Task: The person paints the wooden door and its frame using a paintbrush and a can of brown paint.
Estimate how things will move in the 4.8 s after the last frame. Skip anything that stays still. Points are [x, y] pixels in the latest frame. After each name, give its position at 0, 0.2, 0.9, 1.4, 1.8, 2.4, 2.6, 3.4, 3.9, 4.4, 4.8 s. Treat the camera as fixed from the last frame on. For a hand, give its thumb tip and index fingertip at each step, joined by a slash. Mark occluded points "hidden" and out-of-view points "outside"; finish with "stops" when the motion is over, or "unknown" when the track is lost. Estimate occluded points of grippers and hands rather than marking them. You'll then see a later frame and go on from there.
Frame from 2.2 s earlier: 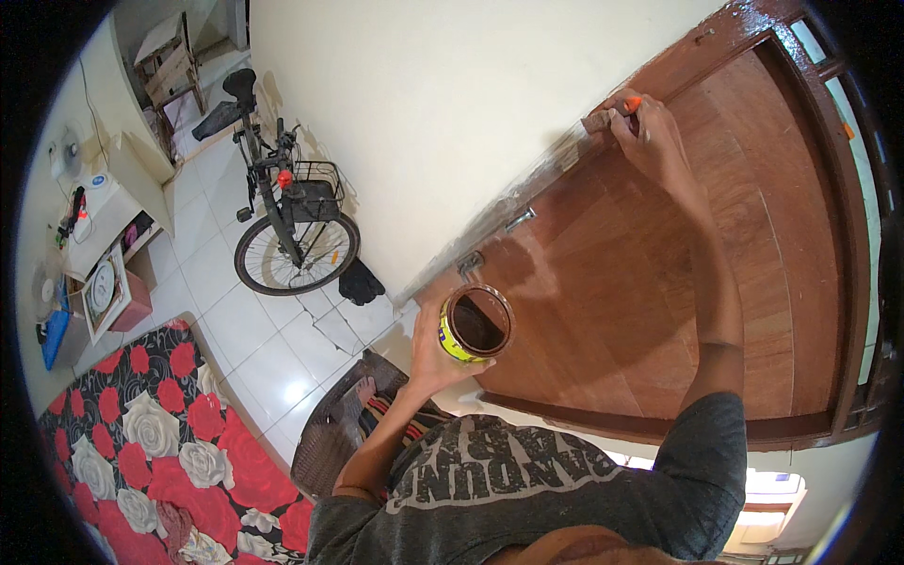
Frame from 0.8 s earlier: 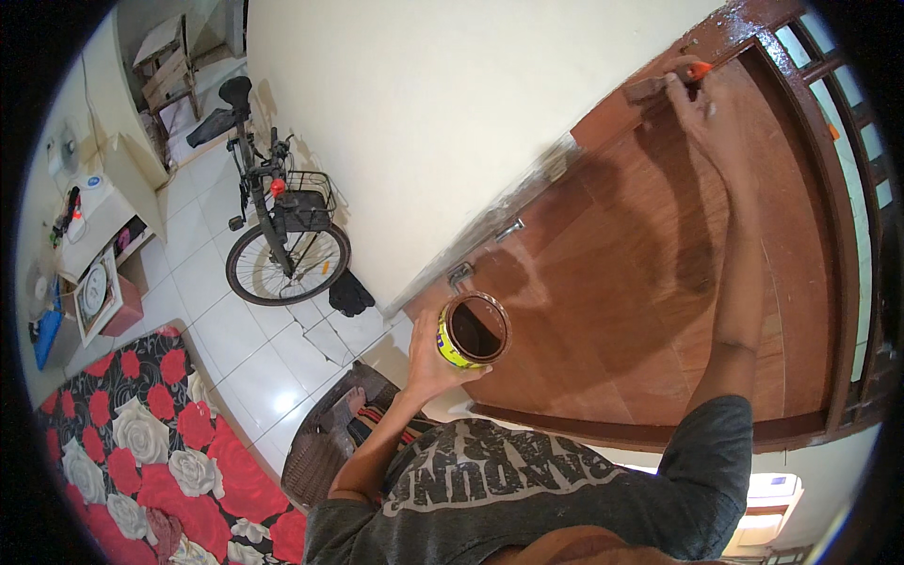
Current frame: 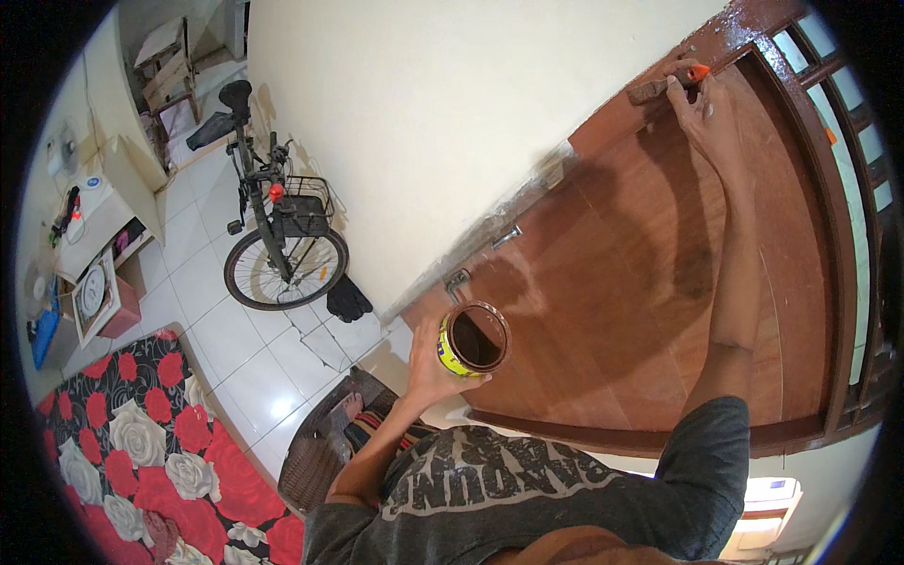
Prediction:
paint can with yellow-green label: [472, 340] [468, 340] [473, 344] [471, 344] [469, 344] [473, 346] [470, 348] [478, 354] [478, 353] [477, 355] [473, 360]
paintbrush with orange-tipped handle: [668, 83] [685, 69] [627, 125] [617, 131] [627, 118] [604, 142] [559, 189] [610, 182] [730, 88] [598, 170] [609, 162]
left hand: [486, 372]/[452, 309] [483, 374]/[448, 309] [485, 376]/[455, 316] [485, 376]/[454, 317] [483, 376]/[453, 317] [487, 380]/[455, 316] [484, 379]/[455, 320] [488, 386]/[463, 325] [492, 384]/[461, 324] [491, 387]/[459, 327] [488, 389]/[452, 333]
right hand: [669, 75]/[673, 68] [693, 63]/[700, 60] [630, 147]/[622, 139] [618, 148]/[614, 140] [627, 128]/[624, 120] [604, 156]/[602, 147] [557, 202]/[558, 199] [610, 198]/[602, 177] [724, 106]/[727, 77] [606, 175]/[596, 162] [603, 174]/[602, 150]

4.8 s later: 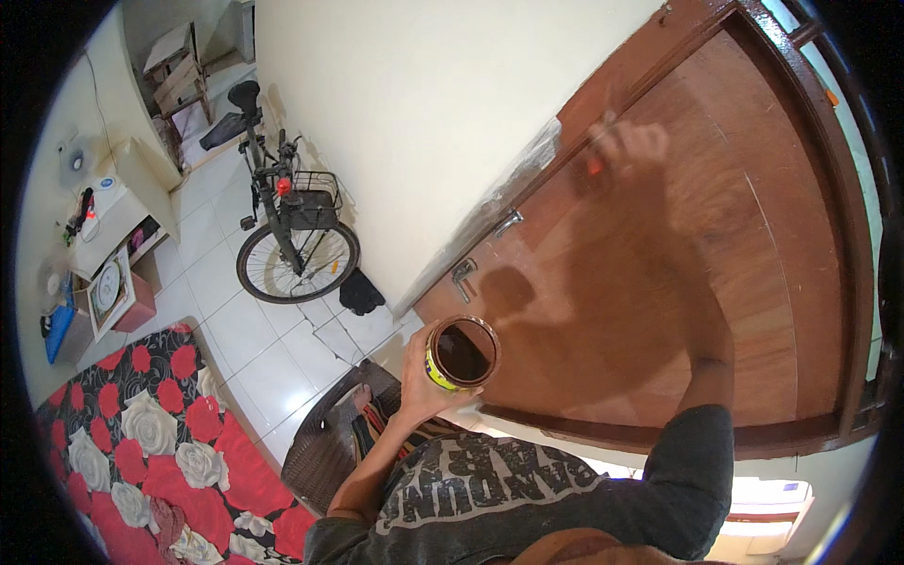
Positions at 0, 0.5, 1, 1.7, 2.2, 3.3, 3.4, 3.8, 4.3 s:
paint can with yellow-green label: [460, 353] [439, 363] [428, 358] [418, 351] [413, 346] [416, 348] [414, 347] [416, 348] [408, 348]
paintbrush with orange-tipped handle: [602, 138] [614, 110] [537, 181] [566, 153] [563, 153] [517, 207] [522, 201] [559, 191] [569, 179]
left hand: [477, 385]/[439, 324] [459, 394]/[416, 339] [445, 391]/[406, 328] [435, 385]/[396, 324] [426, 379]/[391, 318] [427, 382]/[394, 319] [426, 382]/[392, 319] [429, 383]/[395, 319] [423, 381]/[386, 319]
right hand: [596, 152]/[592, 125] [613, 111]/[609, 100] [535, 195]/[526, 180] [573, 163]/[566, 149] [565, 156]/[561, 145] [518, 224]/[510, 200] [527, 212]/[523, 189] [555, 206]/[554, 187] [555, 189]/[557, 170]

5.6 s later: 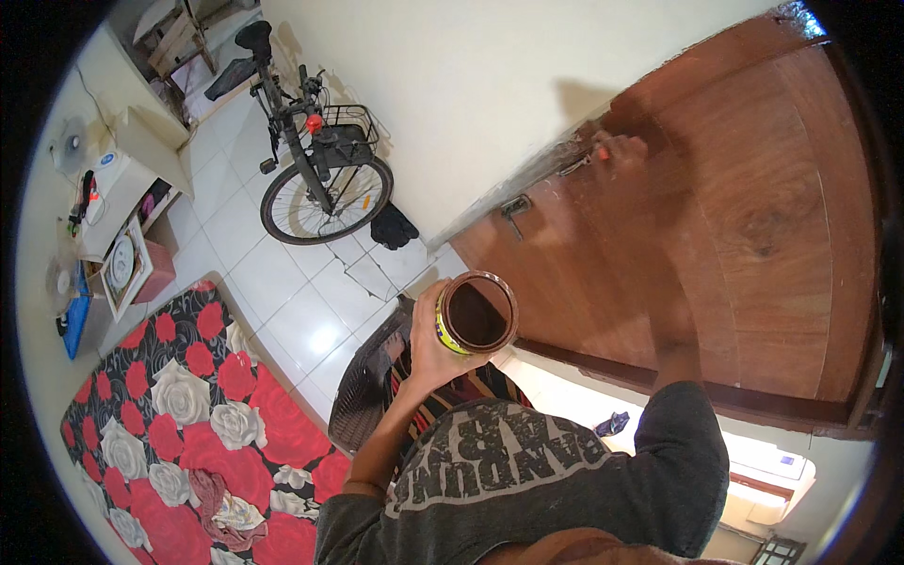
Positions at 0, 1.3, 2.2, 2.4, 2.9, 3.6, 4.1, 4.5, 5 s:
paintbrush with orange-tipped handle: [592, 144] [637, 133] [619, 136] [616, 138] [608, 140] [589, 155] [616, 138] [640, 132] [636, 128]
right hand: [597, 153]/[597, 133] [639, 143]/[644, 133] [611, 146]/[619, 142] [607, 149]/[614, 145] [600, 148]/[607, 147] [581, 180]/[586, 161] [616, 141]/[617, 129] [638, 136]/[640, 124] [637, 130]/[638, 122]

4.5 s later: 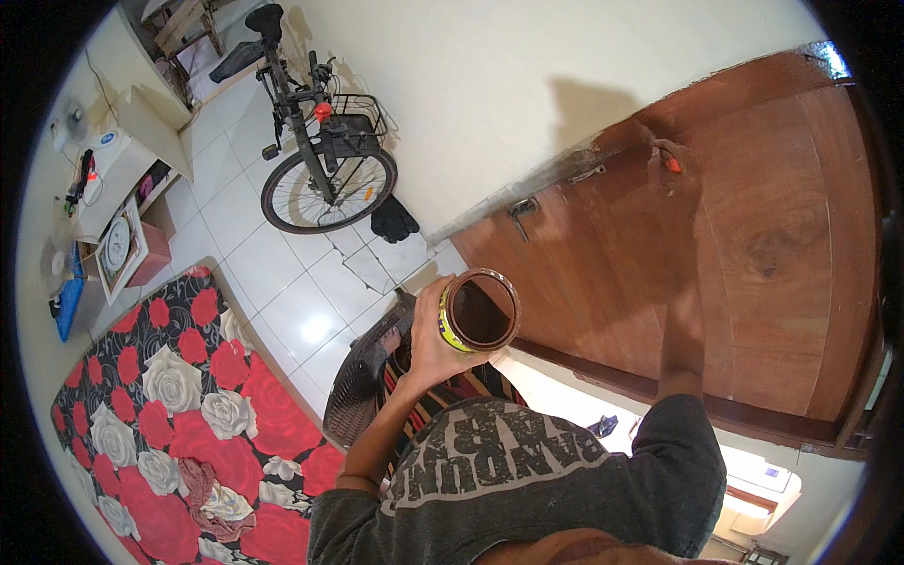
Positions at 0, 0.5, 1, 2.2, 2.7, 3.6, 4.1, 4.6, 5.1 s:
paintbrush with orange-tipped handle: [657, 147] [653, 142] [652, 144] [655, 151] [630, 156] [608, 167] [581, 175] [586, 172] [612, 174]
right hand: [655, 151]/[657, 140] [654, 145]/[656, 137] [653, 145]/[657, 138] [652, 155]/[660, 146] [621, 159]/[628, 156] [598, 187]/[604, 165] [574, 195]/[570, 193] [572, 200]/[573, 183] [620, 182]/[625, 163]

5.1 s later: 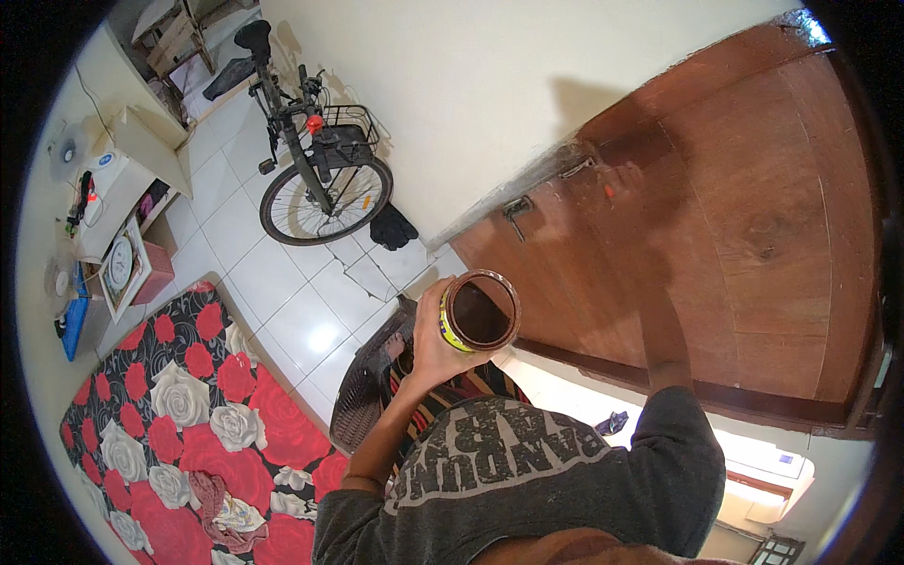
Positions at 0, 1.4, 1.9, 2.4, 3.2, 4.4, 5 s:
paintbrush with orange-tipped handle: [599, 169] [618, 175] [664, 130] [711, 99] [735, 79] [648, 147] [647, 177]
right hand: [607, 177]/[611, 158] [623, 171]/[619, 161] [657, 146]/[655, 132] [703, 104]/[703, 89] [735, 85]/[733, 71] [644, 146]/[648, 138] [652, 169]/[658, 153]

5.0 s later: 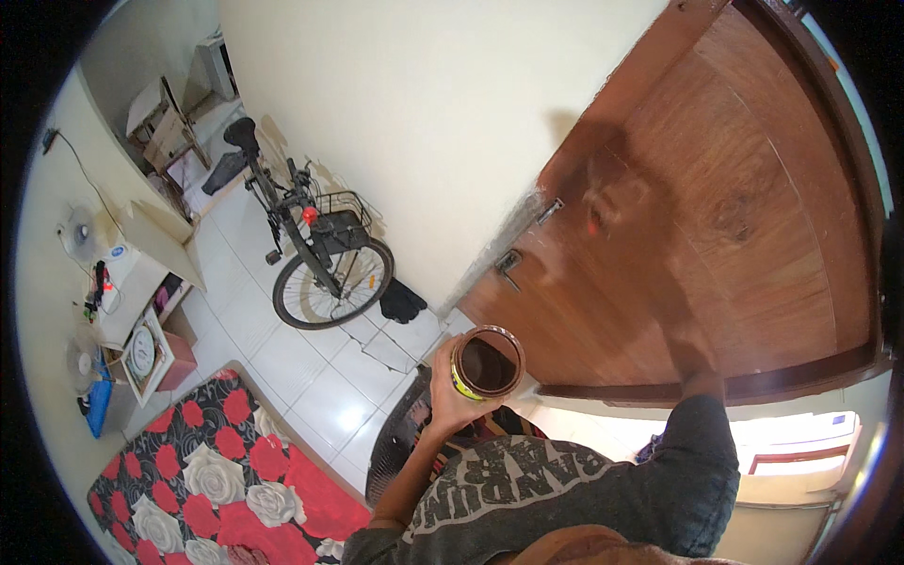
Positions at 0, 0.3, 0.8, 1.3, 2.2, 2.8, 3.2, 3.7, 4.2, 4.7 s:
paint can with yellow-green label: [486, 363] [470, 357] [513, 355] [515, 365] [380, 411] [348, 451] [367, 455] [387, 430] [398, 393] [384, 357]
paintbrush with orange-tipped handle: [593, 201] [577, 261] [547, 358] [544, 364] [398, 406] [352, 438] [342, 458] [360, 433] [375, 389] [370, 343]
left hand: [505, 392]/[461, 337] [492, 382]/[452, 331] [539, 380]/[509, 328] [543, 383]/[504, 340] [415, 420]/[362, 406] [375, 441]/[338, 454] [381, 440]/[361, 459] [404, 417]/[377, 437] [419, 377]/[383, 402] [410, 346]/[366, 351]
right hand: [596, 192]/[597, 175] [569, 275]/[569, 259] [541, 378]/[541, 358] [540, 377]/[532, 343] [512, 411]/[508, 394] [508, 396]/[521, 391] [450, 370]/[458, 362] [440, 341]/[445, 340] [424, 273]/[408, 311] [402, 306]/[390, 302]

